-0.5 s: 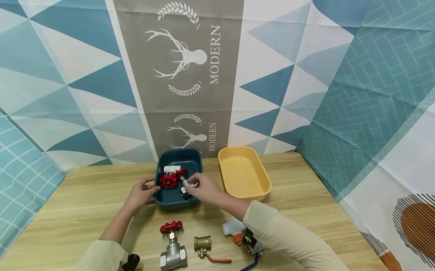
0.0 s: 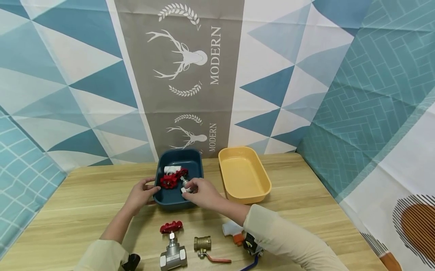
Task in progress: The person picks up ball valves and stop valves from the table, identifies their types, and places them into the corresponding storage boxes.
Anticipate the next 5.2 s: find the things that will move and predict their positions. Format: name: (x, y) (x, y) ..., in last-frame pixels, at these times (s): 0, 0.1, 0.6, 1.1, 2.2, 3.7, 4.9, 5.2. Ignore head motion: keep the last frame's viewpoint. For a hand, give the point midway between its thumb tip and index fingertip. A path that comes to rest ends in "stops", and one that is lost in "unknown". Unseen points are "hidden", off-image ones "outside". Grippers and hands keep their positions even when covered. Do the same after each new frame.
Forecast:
right hand: (179, 193) (178, 194) (172, 203) (170, 209) (167, 228) (163, 256) (162, 259) (162, 261)

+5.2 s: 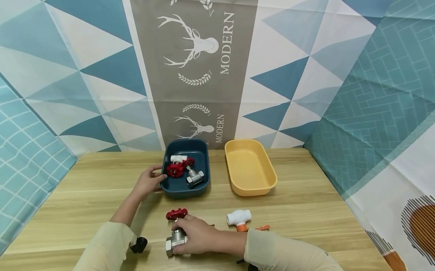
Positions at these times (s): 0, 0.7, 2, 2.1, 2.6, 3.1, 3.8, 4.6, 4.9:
large steel stop valve with red handwheel: (178, 236) (178, 236) (177, 235) (177, 235) (177, 235) (178, 232) (182, 225) (184, 221) (185, 218)
right hand: (167, 245) (166, 247) (164, 248) (165, 248) (166, 248) (167, 243) (172, 236) (174, 232) (176, 230)

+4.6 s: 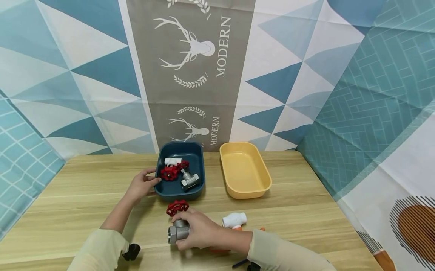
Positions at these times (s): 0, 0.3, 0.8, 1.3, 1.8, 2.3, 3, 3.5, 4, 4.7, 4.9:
large steel stop valve with red handwheel: (179, 225) (181, 223) (182, 219) (185, 215) (187, 210) (188, 207) (189, 201) (190, 196) (191, 194) (192, 189) (192, 188)
right hand: (169, 237) (171, 235) (172, 230) (175, 226) (177, 220) (178, 217) (179, 211) (180, 205) (180, 203) (183, 198) (183, 197)

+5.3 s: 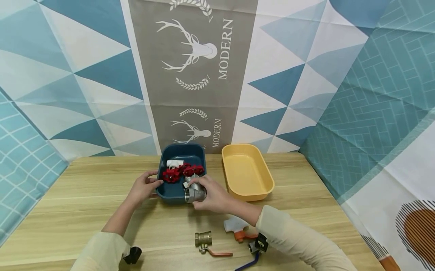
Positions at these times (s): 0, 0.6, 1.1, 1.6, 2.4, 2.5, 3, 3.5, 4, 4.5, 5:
large steel stop valve with red handwheel: (195, 187) (195, 183) (195, 179) (195, 176) (196, 173) (195, 173) (195, 171) (194, 169) (195, 165) stops
right hand: (187, 196) (186, 191) (187, 187) (187, 183) (187, 179) (186, 179) (185, 177) (185, 175) (185, 172) stops

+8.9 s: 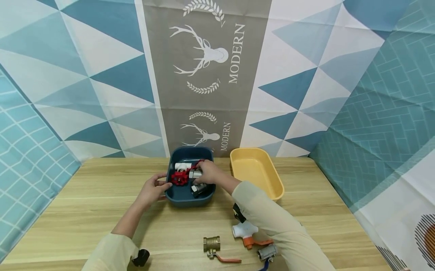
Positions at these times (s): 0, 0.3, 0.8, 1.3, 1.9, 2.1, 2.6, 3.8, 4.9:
left hand: (164, 180) (164, 180) (165, 180) (160, 174) (173, 168) (181, 169) (202, 174) (206, 199) (210, 218)
right hand: (190, 176) (191, 175) (191, 174) (196, 174) (210, 178) (215, 181) (224, 189) (270, 166) (271, 171)

